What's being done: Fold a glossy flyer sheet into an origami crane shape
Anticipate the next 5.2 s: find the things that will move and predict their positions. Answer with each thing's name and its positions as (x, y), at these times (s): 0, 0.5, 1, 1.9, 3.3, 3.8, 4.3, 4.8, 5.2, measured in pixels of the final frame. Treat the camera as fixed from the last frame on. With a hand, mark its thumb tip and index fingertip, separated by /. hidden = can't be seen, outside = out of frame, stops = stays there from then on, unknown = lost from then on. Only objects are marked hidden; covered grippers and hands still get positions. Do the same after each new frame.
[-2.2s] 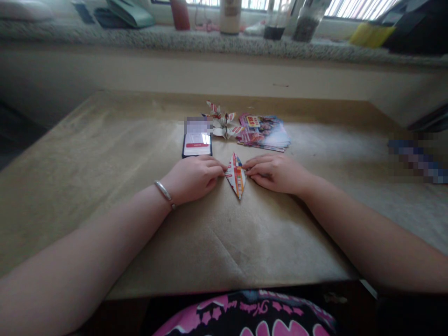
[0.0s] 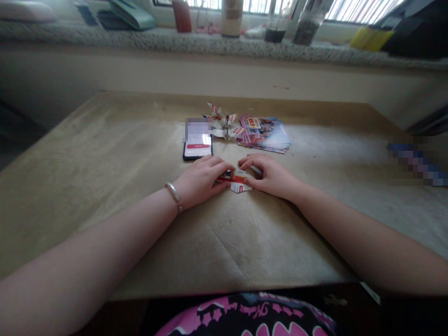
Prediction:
folded red and white flyer sheet: (237, 181) (238, 175) (239, 170) (237, 174) (239, 172) (238, 173) (236, 176) stops
left hand: (229, 182)/(232, 172) (225, 176)/(225, 171) (224, 172)/(229, 170) (224, 174)/(229, 179) (228, 178)/(233, 175) stops
right hand: (245, 180)/(240, 173) (247, 174)/(246, 172) (251, 168)/(247, 167) (246, 177)/(243, 180) (246, 172)/(245, 163) (246, 174)/(249, 175) (245, 176)/(248, 177) (244, 175)/(244, 177) (243, 174)/(237, 178)

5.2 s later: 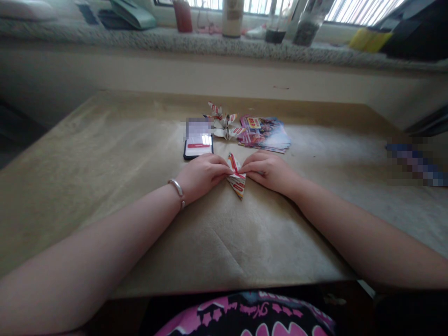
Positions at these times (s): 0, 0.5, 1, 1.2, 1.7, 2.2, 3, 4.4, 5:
left hand: (229, 174)/(232, 176) (229, 175)/(232, 178) (226, 178)/(237, 176) (223, 179)/(234, 177) (220, 179)/(230, 177) (228, 182)/(237, 180) (227, 187)/(238, 178) (199, 151)/(199, 136) (205, 151)/(206, 141)
right hand: (244, 173)/(238, 177) (247, 175)/(238, 178) (247, 181)/(240, 180) (246, 181)/(243, 181) (248, 179)/(246, 181) (242, 183)/(244, 171) (251, 174)/(247, 172) (246, 178)/(240, 178) (245, 179)/(240, 178)

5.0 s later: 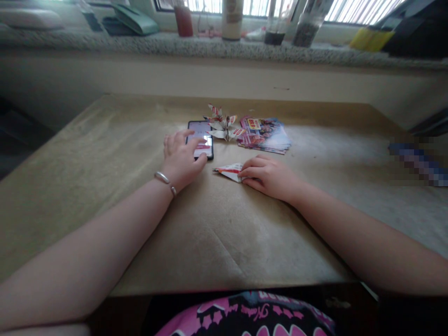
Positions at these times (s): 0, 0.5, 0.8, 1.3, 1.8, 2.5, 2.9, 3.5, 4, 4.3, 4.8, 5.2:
left hand: (204, 153)/(206, 144) (233, 177)/(232, 178) (231, 179)/(230, 179) (231, 179)/(232, 178) (231, 181)/(233, 179) (233, 184)/(242, 178) (235, 184)/(242, 176) (233, 183)/(242, 177) (234, 183)/(242, 176) stops
right hand: (243, 181)/(239, 179) (244, 179)/(242, 178) (244, 178)/(245, 180) (241, 180)/(241, 181) (243, 178)/(243, 180) (248, 175)/(248, 176) (248, 175)/(247, 177) (248, 174)/(248, 176) (247, 174)/(249, 176) (247, 173)/(249, 176) (246, 175)/(246, 176) (248, 175)/(244, 176)

